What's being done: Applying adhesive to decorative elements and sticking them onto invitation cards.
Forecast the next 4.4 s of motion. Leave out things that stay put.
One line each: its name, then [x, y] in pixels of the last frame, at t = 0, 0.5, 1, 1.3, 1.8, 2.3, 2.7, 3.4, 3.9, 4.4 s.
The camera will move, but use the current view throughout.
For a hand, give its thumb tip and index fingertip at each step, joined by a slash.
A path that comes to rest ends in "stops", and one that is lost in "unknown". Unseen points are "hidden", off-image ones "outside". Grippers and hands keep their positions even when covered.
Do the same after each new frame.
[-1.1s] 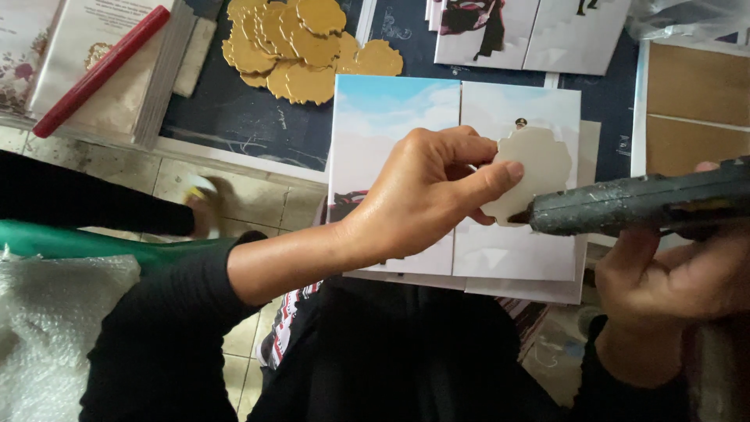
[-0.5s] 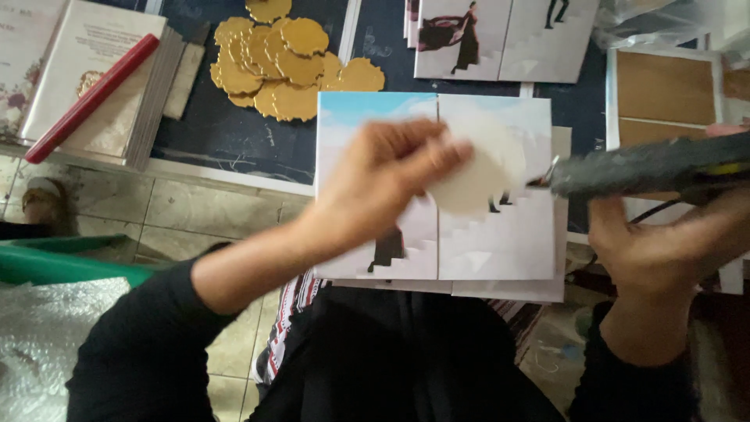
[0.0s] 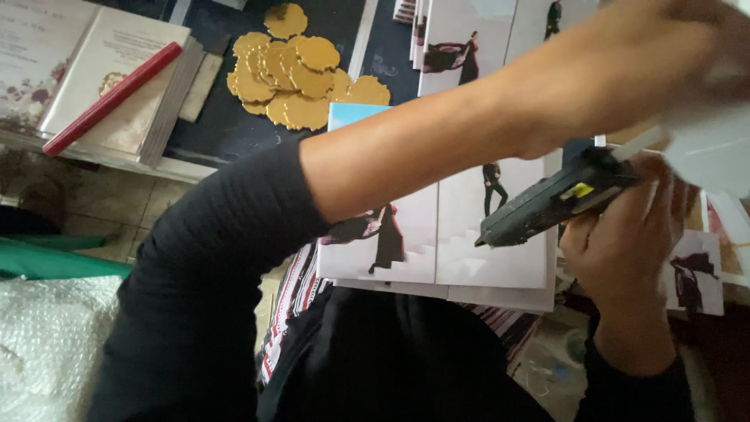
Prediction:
scalloped gold ornament with white back: [715, 147] [640, 112] [486, 167] [484, 180] [485, 200] [482, 187] [484, 194] [507, 226] [500, 198] [450, 209]
dark hot glue gun: [562, 197] [541, 204] [618, 184] [598, 184] [624, 163] [612, 209] [631, 191] [647, 192] [574, 192] [574, 192]
left hand: [713, 59]/[737, 74] [625, 96]/[636, 106] [478, 147]/[487, 170] [477, 163]/[483, 183] [478, 184]/[481, 204] [475, 168]/[481, 188] [478, 179]/[481, 204] [473, 212]/[481, 218] [417, 198]/[412, 157] [406, 242]/[419, 169]
right hand: [586, 194]/[631, 151] [560, 192]/[609, 139] [599, 186]/[651, 166] [589, 180]/[634, 168] [649, 186]/[640, 172] [604, 201]/[646, 193] [650, 186]/[662, 174] [637, 188]/[667, 175] [519, 207]/[518, 190] [467, 205]/[480, 191]

